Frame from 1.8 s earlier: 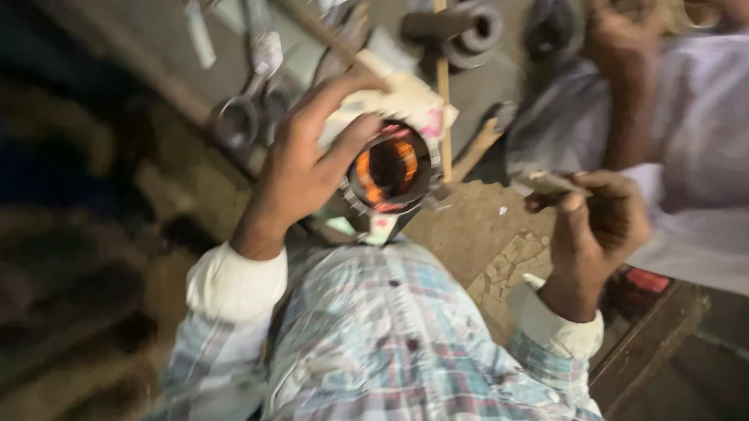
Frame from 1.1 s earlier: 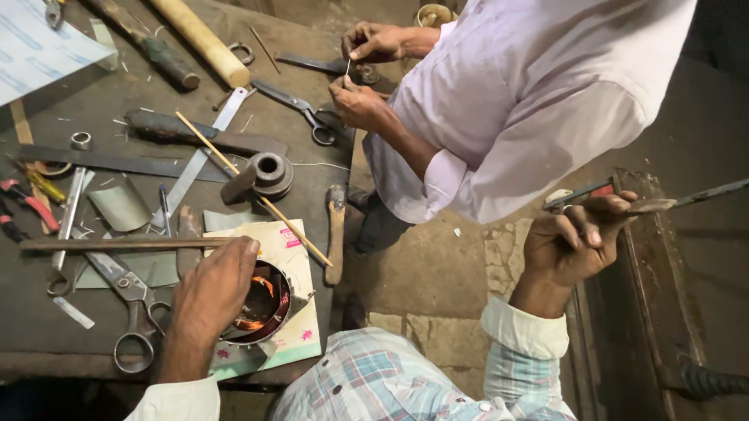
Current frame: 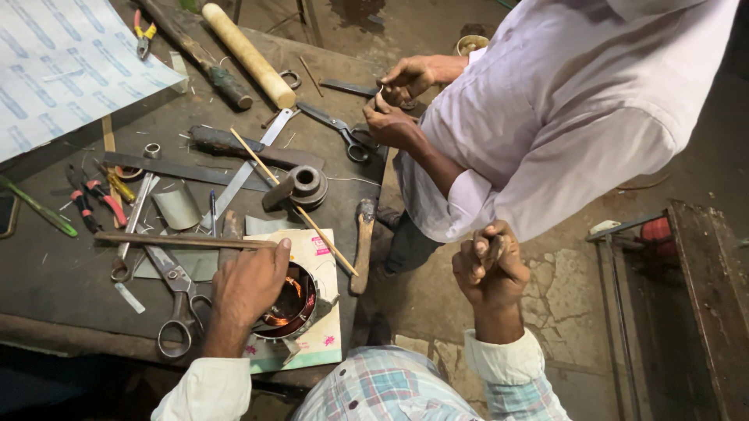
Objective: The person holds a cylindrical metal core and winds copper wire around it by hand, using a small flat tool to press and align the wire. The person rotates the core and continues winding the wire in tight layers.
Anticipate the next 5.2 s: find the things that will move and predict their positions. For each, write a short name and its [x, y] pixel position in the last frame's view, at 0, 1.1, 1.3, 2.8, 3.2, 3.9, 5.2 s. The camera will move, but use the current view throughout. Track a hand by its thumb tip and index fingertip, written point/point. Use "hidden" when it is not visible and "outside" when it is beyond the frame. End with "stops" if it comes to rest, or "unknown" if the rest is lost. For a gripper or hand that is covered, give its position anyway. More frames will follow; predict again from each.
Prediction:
cylindrical metal motor core with copper windings: [281, 303] [293, 303] [291, 304] [288, 299] [310, 296] [323, 298] [327, 297]
small flat wooden pressing tool: [494, 250] [423, 241] [409, 252] [364, 288] [370, 293] [348, 309] [351, 306]
left hand: [285, 242]/[275, 261] [297, 245]/[288, 255] [298, 243]/[278, 230] [303, 265]/[299, 279] [296, 244]/[296, 235] [320, 245]/[310, 236] [321, 243]/[309, 242]
right hand: [512, 245]/[493, 233] [439, 242]/[430, 228] [428, 262]/[423, 242] [378, 296]/[373, 268] [377, 287]/[380, 271] [363, 303]/[345, 295] [367, 306]/[352, 299]

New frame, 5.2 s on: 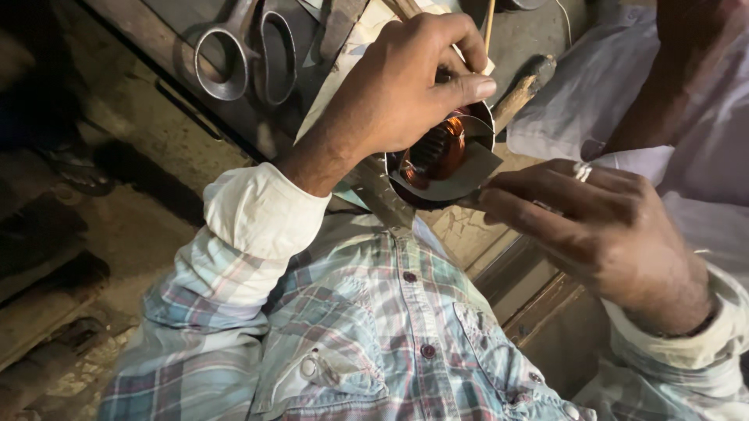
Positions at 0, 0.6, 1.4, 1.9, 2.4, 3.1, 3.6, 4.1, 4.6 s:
small flat wooden pressing tool: [474, 202] [449, 212] [484, 199] [500, 196] [515, 194] [488, 167] [490, 171] [492, 175] [490, 178]
right hand: [494, 218]/[486, 199] [452, 220]/[459, 209] [506, 211]/[496, 199] [485, 213]/[464, 202] [535, 215]/[536, 200] [551, 196]/[500, 182] [510, 160]/[494, 161] [529, 196]/[516, 179] [521, 175]/[488, 169]

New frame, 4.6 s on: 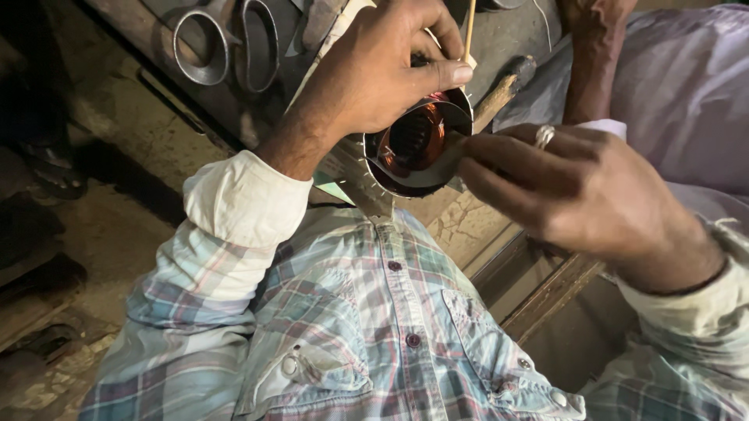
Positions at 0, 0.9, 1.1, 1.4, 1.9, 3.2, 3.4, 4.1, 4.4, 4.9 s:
cylindrical metal motor core with copper windings: [415, 141] [425, 140] [425, 142] [424, 143] [419, 141] [418, 145] [414, 135] [416, 134] [406, 130] [385, 115]
small flat wooden pressing tool: [472, 171] [470, 176] [463, 183] [462, 185] [464, 182] [438, 199] [430, 188] [436, 187] [429, 184] [417, 179]
left hand: [466, 75]/[445, 61] [476, 72]/[453, 53] [476, 72]/[453, 54] [478, 75]/[453, 59] [475, 73]/[455, 60] [467, 78]/[456, 47] [469, 70]/[455, 38] [468, 69]/[445, 47] [453, 68]/[433, 46] [433, 55]/[416, 41]
right hand: [502, 169]/[470, 163] [529, 191]/[489, 164] [514, 182]/[470, 170] [481, 179]/[464, 171] [512, 208]/[477, 182] [459, 215]/[454, 199] [443, 206]/[442, 180] [449, 187]/[444, 179] [431, 207]/[419, 183] [402, 190]/[399, 163]

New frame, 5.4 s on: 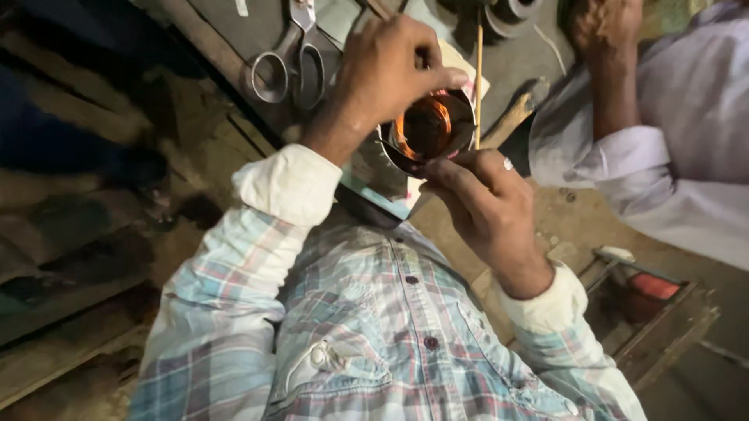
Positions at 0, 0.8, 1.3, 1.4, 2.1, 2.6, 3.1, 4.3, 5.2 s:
cylindrical metal motor core with copper windings: [423, 132] [435, 146] [427, 146] [424, 142] [421, 130] [419, 131] [418, 142] [406, 146] [403, 142]
left hand: [465, 76]/[429, 69] [479, 92]/[470, 84] [463, 93]/[461, 96] [456, 96]/[458, 106] [453, 85]/[452, 92] [444, 86]/[443, 94] [461, 114]/[462, 139] [438, 113]/[454, 128] [432, 108]/[450, 130]
right hand: [431, 181]/[437, 158] [417, 199]/[436, 174] [366, 151]/[411, 166] [368, 149]/[407, 157] [378, 143]/[415, 163] [379, 136]/[413, 159] [375, 139]/[407, 155] [412, 192]/[426, 176] [413, 190]/[420, 175]

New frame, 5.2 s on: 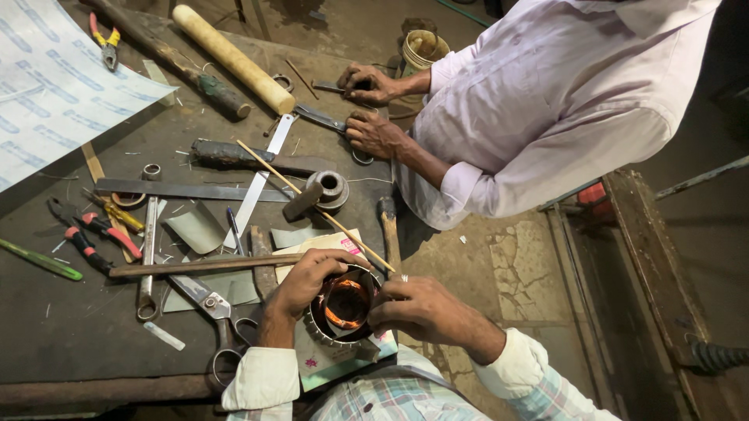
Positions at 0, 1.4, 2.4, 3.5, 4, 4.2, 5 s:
cylindrical metal motor core with copper windings: [346, 304] [360, 306] [348, 307] [345, 306] [361, 301] [362, 300] [365, 306]
small flat wooden pressing tool: hidden [407, 298] [385, 297] hidden [401, 297] [412, 283] [398, 297]
left hand: [342, 268]/[365, 268] [349, 259]/[362, 258] [344, 267]/[359, 266] [339, 256]/[355, 259] [353, 254]/[379, 260] [353, 257]/[378, 258] [368, 266]/[376, 259]
right hand: [380, 331]/[374, 321] [411, 303]/[419, 285] [402, 318]/[382, 314] [336, 340]/[352, 314] [415, 289]/[402, 280] [432, 265]/[421, 268] [407, 311]/[403, 298]

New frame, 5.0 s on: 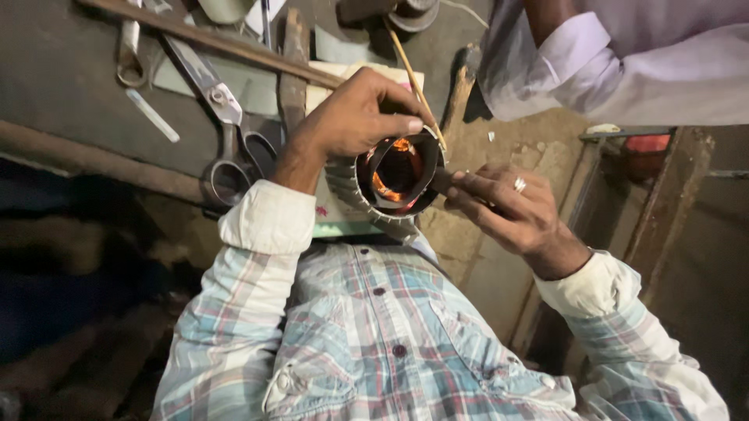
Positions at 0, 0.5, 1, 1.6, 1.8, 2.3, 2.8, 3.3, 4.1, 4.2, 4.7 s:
cylindrical metal motor core with copper windings: [396, 173] [395, 169] [397, 169] [400, 172] [400, 163] [403, 168] [407, 169] [398, 165] [367, 159] [366, 157] [387, 167]
small flat wooden pressing tool: [445, 181] [446, 172] [449, 166] hidden hidden hidden hidden [452, 122] [440, 146] [444, 143] [480, 176]
left hand: [419, 130]/[430, 124] [416, 128]/[428, 124] [420, 125]/[430, 121] [378, 116]/[396, 96] [370, 90]/[411, 105] [370, 90]/[398, 100] [382, 114]/[396, 89] [358, 82]/[418, 110] [319, 62]/[383, 98] [318, 63]/[381, 96] [375, 101]/[408, 112]
right hand: [447, 200]/[452, 186] [488, 184]/[449, 177] [440, 221]/[442, 164] [426, 208]/[422, 168] [435, 154]/[428, 146] [417, 176]/[384, 131] [467, 200]/[396, 132] [445, 151]/[430, 95] [411, 152]/[415, 131] [421, 145]/[423, 122] [492, 167]/[503, 136]

